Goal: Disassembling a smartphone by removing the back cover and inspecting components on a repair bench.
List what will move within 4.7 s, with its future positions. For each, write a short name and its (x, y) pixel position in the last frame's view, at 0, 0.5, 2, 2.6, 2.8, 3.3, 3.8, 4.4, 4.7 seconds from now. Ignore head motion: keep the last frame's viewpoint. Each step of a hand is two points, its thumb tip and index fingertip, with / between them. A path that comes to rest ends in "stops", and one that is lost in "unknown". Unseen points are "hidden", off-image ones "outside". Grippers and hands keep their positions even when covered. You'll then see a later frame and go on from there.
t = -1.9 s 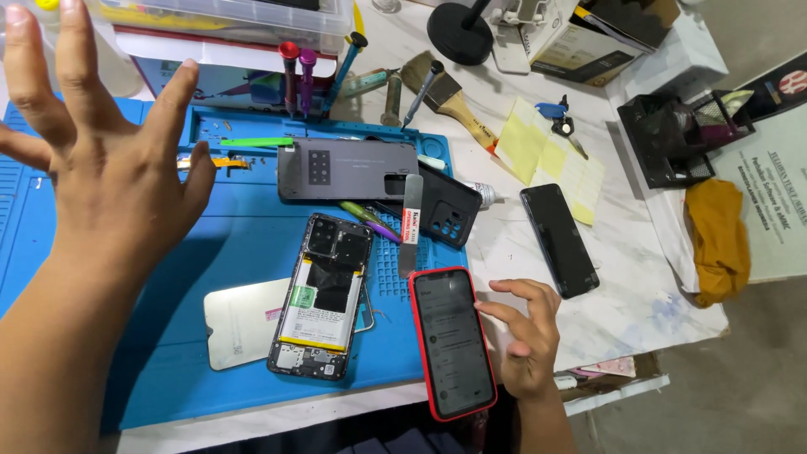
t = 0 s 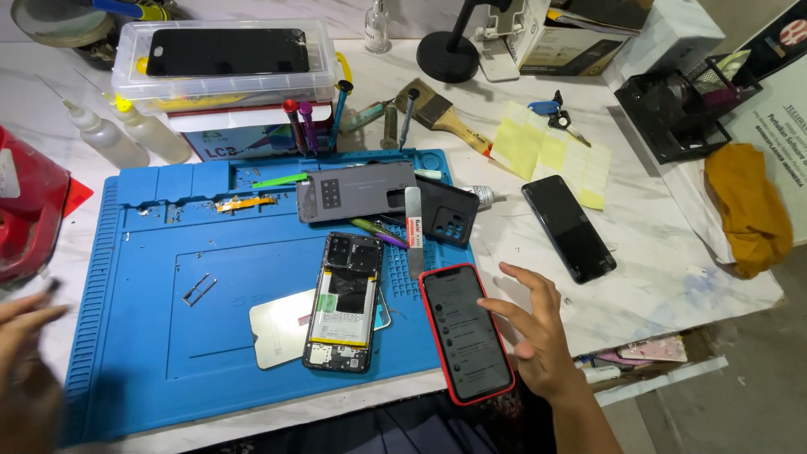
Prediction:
black smartphone with back cover removed: (344, 303) (344, 303) (315, 275) (309, 262) (303, 264) (310, 285) (312, 282) (299, 275) (301, 278)
blue pen-shaped tool with metal ends: (40, 305) (192, 313) stops
left hand: (38, 328)/(63, 303) (317, 309)/(312, 277) (305, 261)/(341, 225) (284, 247)/(316, 212) (275, 235)/(319, 197) (271, 235)/(336, 226) (266, 234)/(334, 225) (240, 232)/(314, 209) (243, 234)/(317, 212)
right hand: (526, 348)/(479, 303) (535, 360)/(479, 307) (490, 334)/(439, 289) (497, 319)/(452, 270) (507, 328)/(468, 283) (463, 314)/(431, 274) (493, 301)/(464, 272) (505, 346)/(458, 305) (462, 331)/(426, 287)

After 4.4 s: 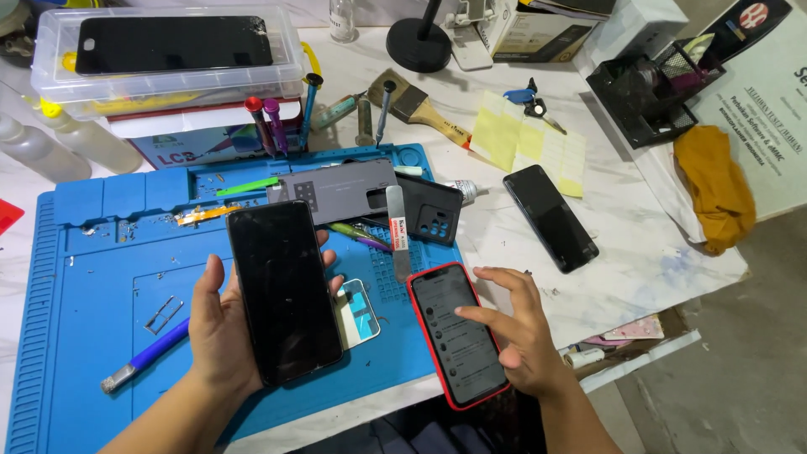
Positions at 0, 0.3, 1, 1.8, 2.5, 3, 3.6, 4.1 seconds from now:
black smartphone with back cover removed: (285, 293) (286, 296) (290, 293) (293, 291) (290, 286) (294, 299) (305, 313) (306, 313)
left hand: (218, 256)/(299, 223) (221, 258)/(302, 225) (233, 252)/(313, 230) (239, 250)/(311, 226) (238, 249)/(311, 228) (237, 259)/(326, 239) (245, 279)/(331, 252) (245, 279)/(331, 255)
right hand: (515, 357)/(458, 312) (470, 344)/(423, 295) (511, 334)/(460, 285) (473, 331)/(421, 285) (527, 327)/(471, 287) (522, 342)/(469, 303) (510, 366)/(470, 315) (548, 375)/(494, 307)

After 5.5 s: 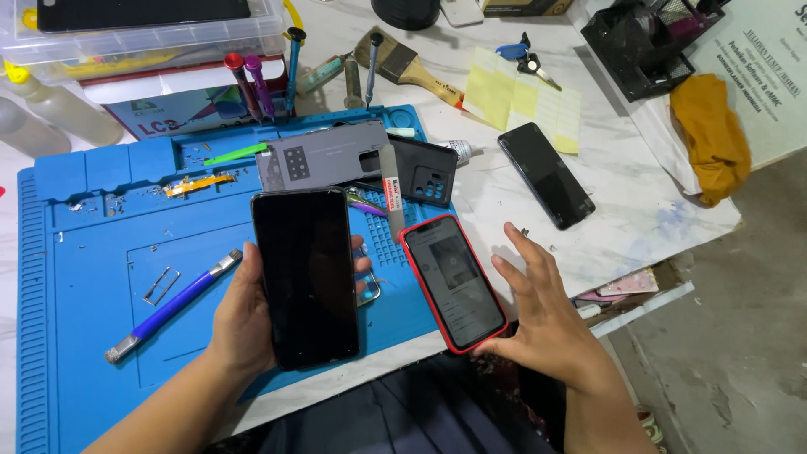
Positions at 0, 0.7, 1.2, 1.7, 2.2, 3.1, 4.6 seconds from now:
right hand: (470, 351)/(493, 260) (366, 325)/(357, 272) (362, 322)/(363, 254) (326, 375)/(310, 344) (334, 365)/(325, 304) (340, 379)/(321, 356) (335, 358)/(321, 305)

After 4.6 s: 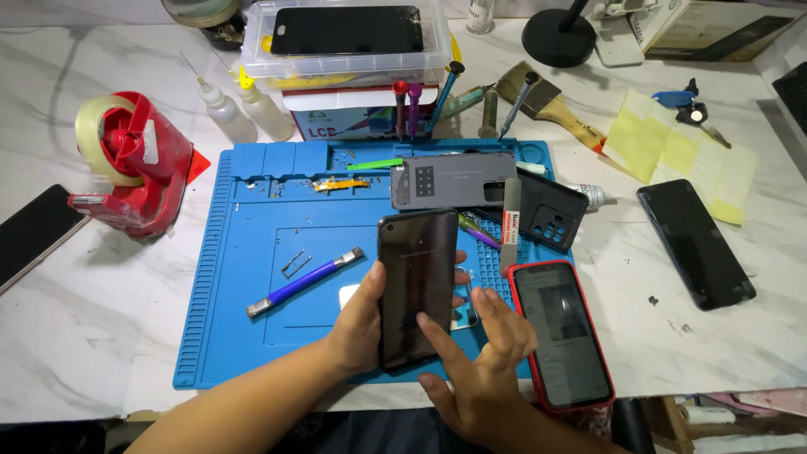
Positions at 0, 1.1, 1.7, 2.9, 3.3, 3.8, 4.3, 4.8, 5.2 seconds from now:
black smartphone with back cover removed: (417, 289) (415, 286) (414, 289) (412, 288) (414, 292) (421, 295) (441, 294) stops
left hand: (381, 263)/(446, 245) (375, 266)/(448, 249) (375, 263)/(447, 244) (370, 260)/(447, 243) (367, 264)/(454, 250) (387, 266)/(441, 237) (426, 314)/(434, 234) (417, 310)/(438, 244) (430, 313)/(439, 243)
right hand: (425, 376)/(422, 322) (433, 371)/(443, 316) (429, 368)/(436, 307) (430, 393)/(440, 342) (436, 373)/(466, 315) (438, 372)/(433, 305) (453, 369)/(452, 306) stops

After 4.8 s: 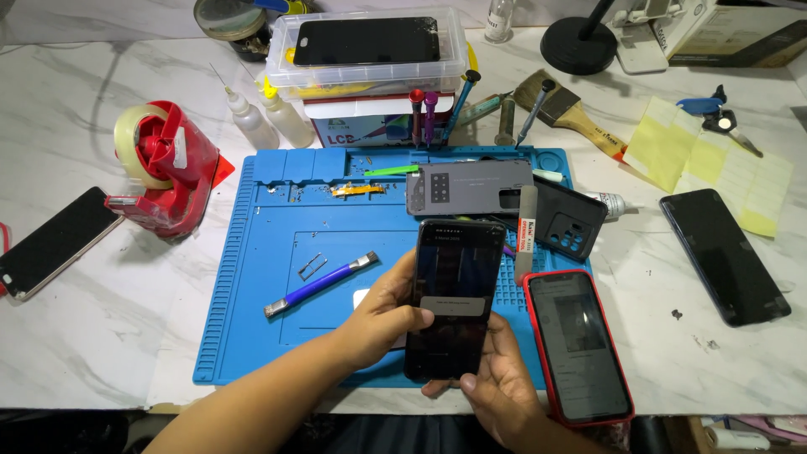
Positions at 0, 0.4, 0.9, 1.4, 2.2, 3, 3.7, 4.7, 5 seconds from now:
black smartphone with back cover removed: (453, 300) (454, 301) (456, 303) (454, 303) (497, 309) (488, 300) (472, 303) (470, 314) (469, 313)
left hand: (428, 314)/(451, 248) (441, 317)/(451, 247) (454, 318)/(457, 251) (432, 298)/(452, 245) (415, 321)/(491, 283) (387, 238)/(421, 203) (428, 268)/(459, 283) (444, 302)/(465, 282) (458, 312)/(473, 271)
right hand: (464, 377)/(462, 311) (464, 378)/(463, 315) (460, 382)/(462, 314) (456, 381)/(468, 313) (566, 344)/(543, 291) (495, 366)/(512, 289) (452, 378)/(486, 299) (465, 380)/(490, 300) (467, 382)/(489, 304)

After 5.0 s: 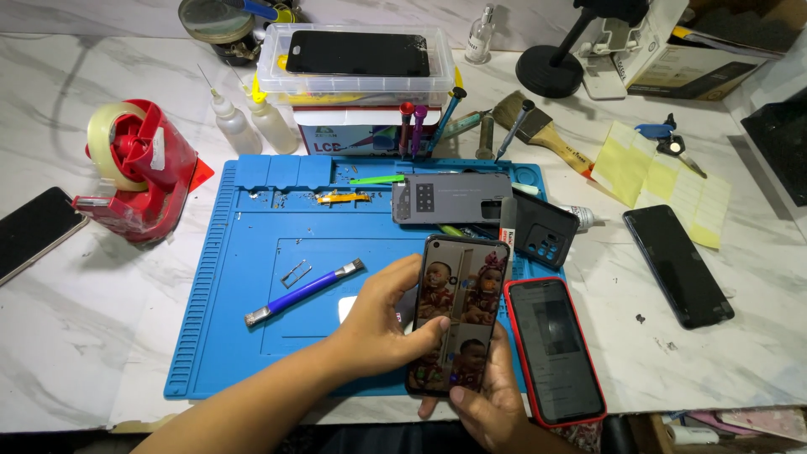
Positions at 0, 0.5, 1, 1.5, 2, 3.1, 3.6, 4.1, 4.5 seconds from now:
black smartphone with back cover removed: (456, 318) (457, 320) (455, 321) (448, 325) (448, 323) (441, 323) (444, 319) (451, 323) (457, 323)
left hand: (449, 316)/(461, 276) (443, 301)/(455, 288) (439, 303)/(451, 292) (420, 287)/(446, 293) (437, 304)/(439, 297) (407, 285)/(437, 294) (449, 315)/(446, 286) (423, 292)/(454, 281) (432, 294)/(460, 281)
right hand: (453, 386)/(472, 309) (452, 384)/(474, 307) (451, 384)/(473, 308) (441, 393)/(464, 315) (440, 395)/(466, 318) (435, 389)/(463, 308) (426, 398)/(457, 322) (451, 386)/(459, 314) (456, 392)/(463, 313)

